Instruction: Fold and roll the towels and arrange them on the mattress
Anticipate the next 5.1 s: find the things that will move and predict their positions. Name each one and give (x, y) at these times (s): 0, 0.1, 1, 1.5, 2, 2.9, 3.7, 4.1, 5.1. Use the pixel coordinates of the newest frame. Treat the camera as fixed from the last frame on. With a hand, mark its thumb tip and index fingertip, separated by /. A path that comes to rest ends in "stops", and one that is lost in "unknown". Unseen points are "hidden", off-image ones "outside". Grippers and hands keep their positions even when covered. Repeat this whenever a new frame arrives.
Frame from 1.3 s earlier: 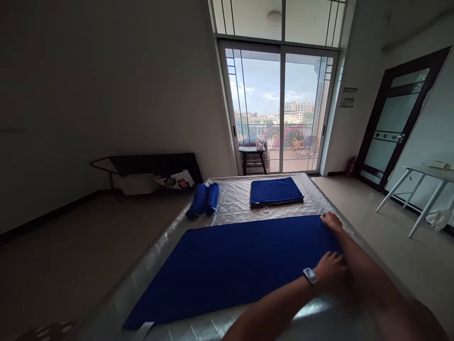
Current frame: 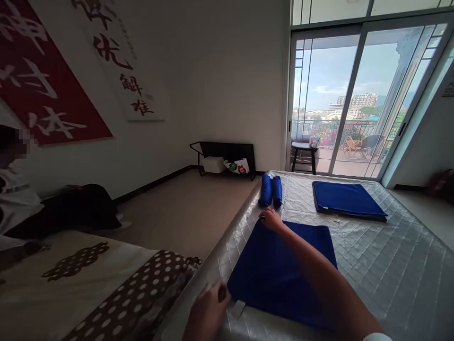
blue towel: (284, 270) (284, 268) hidden hidden (346, 286) hidden (349, 273) (337, 280) (332, 278)
left hand: (226, 288)/(229, 293) (229, 284)/(230, 286) (301, 241)/(277, 225) (320, 237)/(301, 222) (285, 243)/(285, 239) (283, 281)/(273, 256) (290, 265)/(282, 265) (275, 291)/(277, 292) (294, 284)/(281, 258)
right hand: (260, 218)/(256, 216) (261, 219)/(258, 218) outside/(451, 183) outside (338, 334)/(342, 317) outside (417, 309)/(402, 311) (408, 339)/(395, 338) (360, 286)/(362, 267)

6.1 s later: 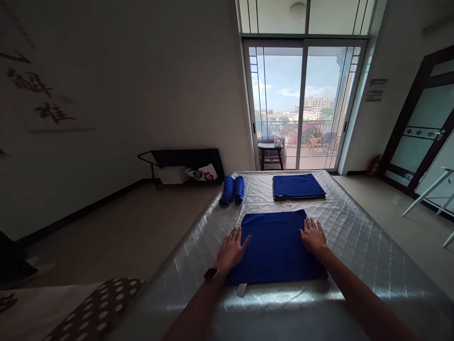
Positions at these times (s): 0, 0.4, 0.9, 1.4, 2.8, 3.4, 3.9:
blue towel: (275, 244) (275, 244) (275, 244) (276, 245) (302, 237) (301, 160) (298, 180)
left hand: (251, 234)/(242, 225) (272, 224)/(267, 215) (257, 220)/(250, 213) (245, 261)/(247, 257) (257, 192)/(258, 196) (274, 166)/(275, 167) (266, 194)/(266, 194)
right hand: (299, 225)/(303, 216) (293, 217)/(296, 209) (294, 217)/(296, 209) unknown

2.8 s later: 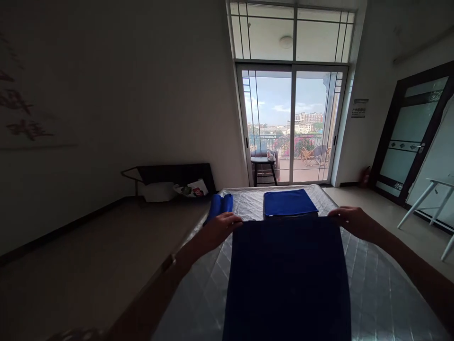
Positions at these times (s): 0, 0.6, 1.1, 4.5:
blue towel: (287, 279) (291, 179) (289, 199) (289, 200)
blue towel: (226, 204) (226, 204) (226, 204) (270, 287)
left hand: (241, 219)/(243, 222) (264, 184)/(264, 185) (256, 215)/(256, 214) unknown
right hand: (330, 214)/(324, 216) (317, 179)/(315, 180) (319, 215)/(314, 211) (358, 275)/(361, 284)

